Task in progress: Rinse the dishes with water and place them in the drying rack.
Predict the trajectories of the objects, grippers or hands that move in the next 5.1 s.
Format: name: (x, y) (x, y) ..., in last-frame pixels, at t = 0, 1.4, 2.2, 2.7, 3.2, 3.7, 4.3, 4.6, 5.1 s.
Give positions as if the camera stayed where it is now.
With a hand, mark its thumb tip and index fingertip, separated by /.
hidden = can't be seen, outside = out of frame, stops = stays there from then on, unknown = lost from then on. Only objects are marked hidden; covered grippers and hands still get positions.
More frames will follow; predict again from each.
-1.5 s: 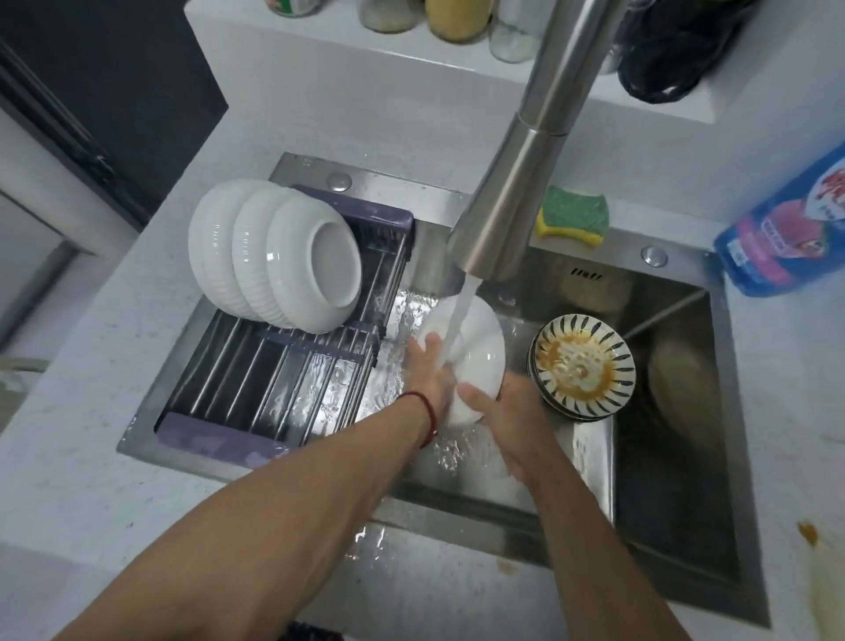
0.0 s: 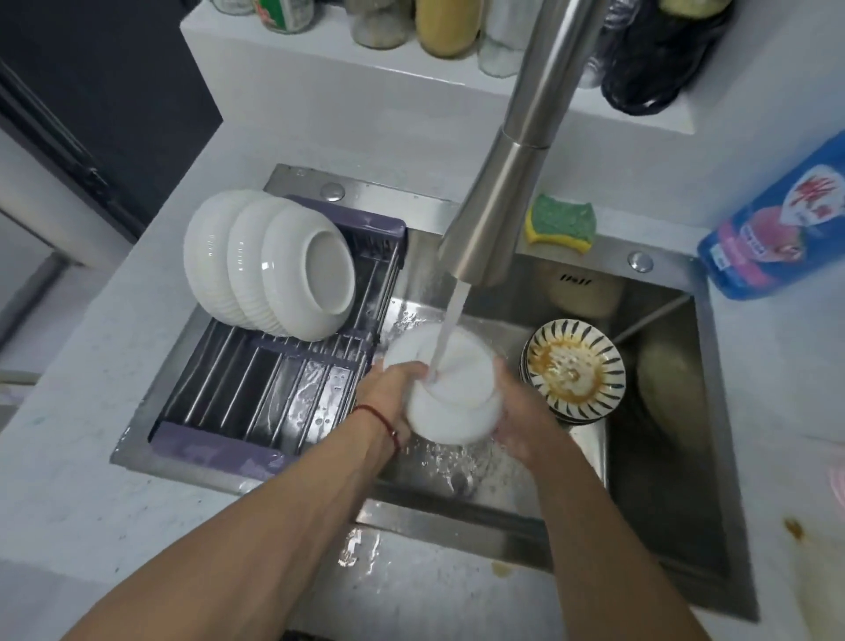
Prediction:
white dish with blue petal rim: (446, 383) (453, 357) (468, 368) (467, 348) (335, 245) (341, 276) stops
white dish with blue petal rim: (574, 369) (574, 369) (574, 369) (574, 369) (574, 369) (574, 369) (582, 368) (589, 362) (472, 376)
left hand: (439, 374)/(421, 366) (390, 347)/(430, 358) (438, 331)/(458, 352) (439, 312)/(414, 302) (336, 209)/(294, 178) (352, 271)/(325, 225) (404, 408)/(426, 401) (405, 424)/(417, 421) (418, 371)/(436, 393)
right hand: (493, 357)/(473, 373) (427, 407)/(417, 402) (456, 399)/(450, 368) (502, 343)/(496, 330) (453, 348)/(435, 353) (555, 414)/(547, 411) (588, 395)/(595, 395) (592, 397)/(612, 398) (507, 412)/(503, 400)

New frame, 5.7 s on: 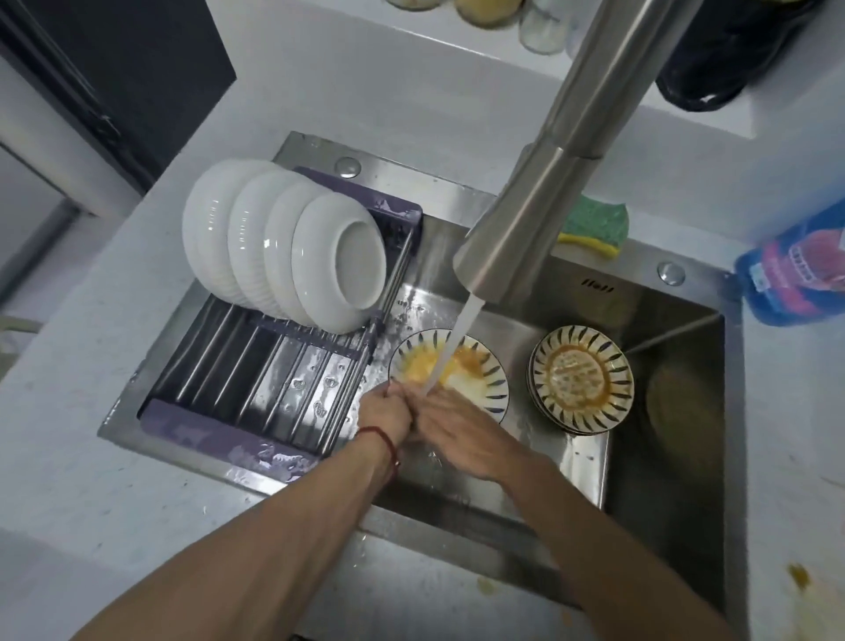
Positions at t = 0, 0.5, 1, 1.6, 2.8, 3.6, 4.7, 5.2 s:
white dish with blue petal rim: (450, 378) (443, 378) (451, 379) (454, 378) hidden (450, 377) (448, 359) (444, 368)
left hand: (396, 388)/(415, 393) (392, 384)/(409, 386) (397, 375)/(413, 381) (416, 354)/(405, 367) (440, 386)/(433, 367) (441, 340)/(452, 365) (385, 340)/(407, 356) (388, 342)/(407, 361)
right hand: (417, 413)/(398, 384) (446, 433)/(429, 400) (486, 431)/(458, 390) (469, 379)/(461, 369) (400, 339)/(403, 338) (465, 364)/(464, 360) (429, 419)/(407, 396) (442, 436)/(419, 402)

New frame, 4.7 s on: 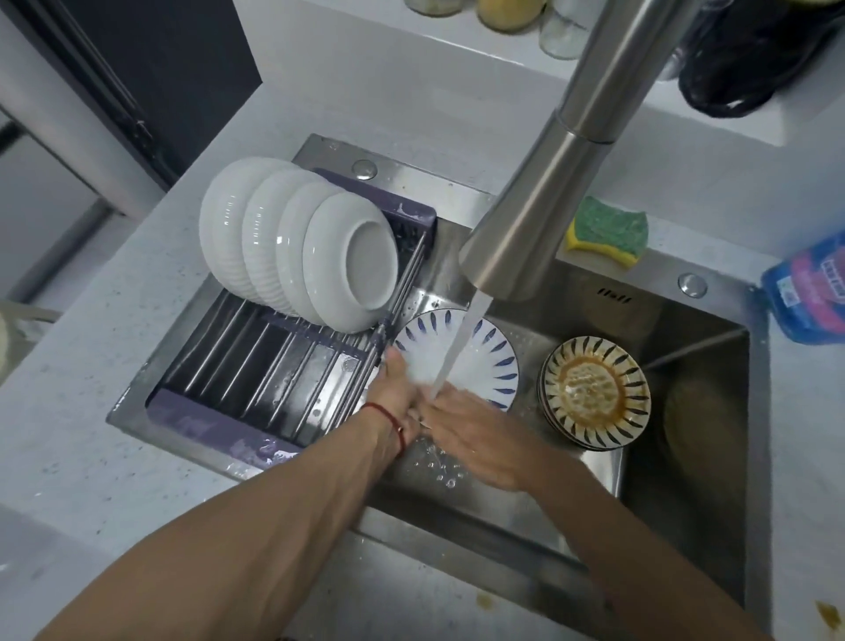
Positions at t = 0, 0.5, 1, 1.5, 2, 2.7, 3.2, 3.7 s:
white dish with blue petal rim: (456, 363) (454, 373) (473, 371) (459, 370) (449, 306) (358, 246) (352, 258) (353, 256)
left hand: (394, 342)/(416, 360) (397, 344)/(415, 365) (457, 347)/(434, 326) (474, 361)/(440, 327) (456, 330)/(430, 297) (370, 217)/(331, 195) (366, 231)/(331, 190) (359, 228)/(323, 176)
right hand: (434, 424)/(413, 400) (447, 442)/(425, 406) (454, 394)/(464, 376) (493, 350)/(474, 364) (476, 295)/(459, 302) (499, 396)/(475, 407) (355, 377)/(361, 387) (351, 282)/(346, 298)

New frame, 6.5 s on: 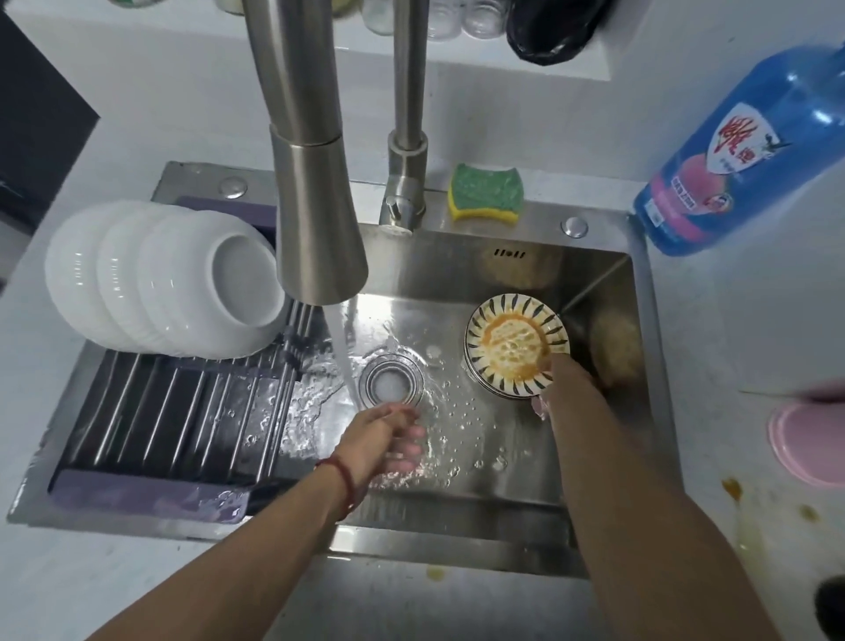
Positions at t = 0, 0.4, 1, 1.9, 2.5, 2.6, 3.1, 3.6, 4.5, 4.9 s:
white dish with blue petal rim: hidden (521, 333) (381, 393) (369, 380) (379, 372) (370, 364) (384, 388) (348, 392) (380, 392) (358, 384)
left hand: (410, 422)/(421, 417) (414, 433)/(425, 427) (336, 390)/(354, 392) (328, 382)/(352, 380) (334, 369)/(360, 378) (327, 336)/(368, 353) (360, 370)/(369, 393) (363, 376)/(332, 386) (375, 376)/(345, 367) (334, 336)/(375, 365)

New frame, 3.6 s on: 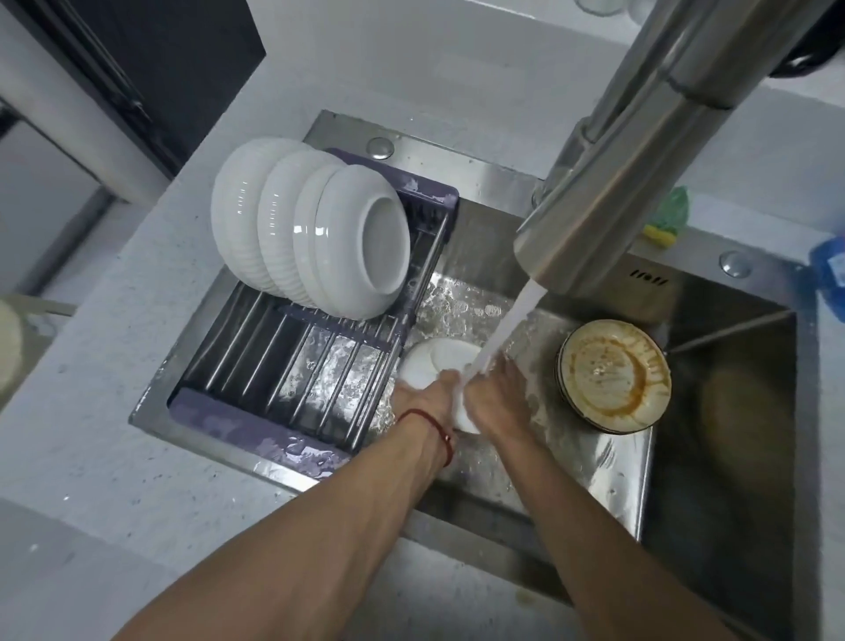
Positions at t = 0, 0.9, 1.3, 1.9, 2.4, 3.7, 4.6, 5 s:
white dish with blue petal rim: (446, 381) (480, 389) (468, 375) (502, 367) (485, 352) (495, 367) (493, 353) (492, 346)
left hand: (464, 369)/(424, 370) (480, 372)/(442, 354) (447, 321)/(476, 360) (443, 341)/(461, 355) (423, 343)/(448, 355) (479, 311)/(482, 337) (485, 365)/(483, 343) (512, 375)/(492, 346)
right hand: (477, 368)/(496, 357) (514, 354)/(501, 370) (465, 391)/(464, 374) (442, 366)/(448, 324) (441, 398)/(422, 371) (482, 410)/(486, 403) (459, 317)/(456, 332) (507, 305)/(491, 326)

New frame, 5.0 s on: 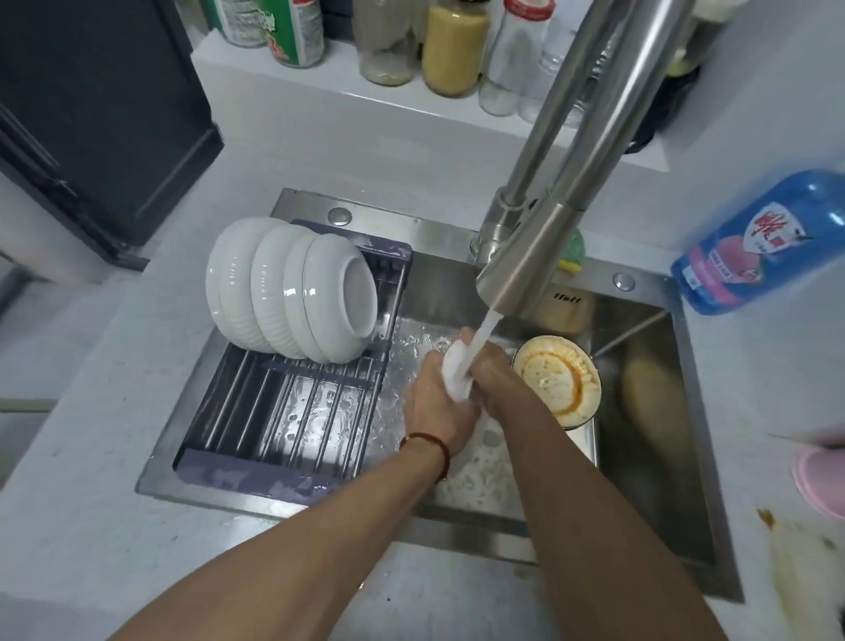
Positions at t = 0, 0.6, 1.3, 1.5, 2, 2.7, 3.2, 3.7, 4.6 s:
white dish with blue petal rim: (458, 369) (396, 313) (361, 300) stops
plain white dish with dark rim: (557, 381) (557, 381) (557, 381) (557, 381) (559, 380) (555, 374) (453, 407) (434, 410) (444, 404)
left hand: (479, 389)/(460, 368) (398, 295)/(364, 269) (371, 292)/(359, 254) (381, 352)/(397, 338) (486, 445)/(511, 439) (458, 449)/(469, 448) (424, 422)/(421, 417) (392, 421)/(408, 421) (409, 426)/(424, 424)
right hand: (465, 333)/(455, 352) (444, 365)/(426, 365) (490, 408)/(473, 410) (523, 417)/(513, 415) (570, 411)/(576, 411) (588, 412)/(582, 399) (501, 421)/(505, 395) (437, 450)/(420, 430) (449, 462)/(427, 440)

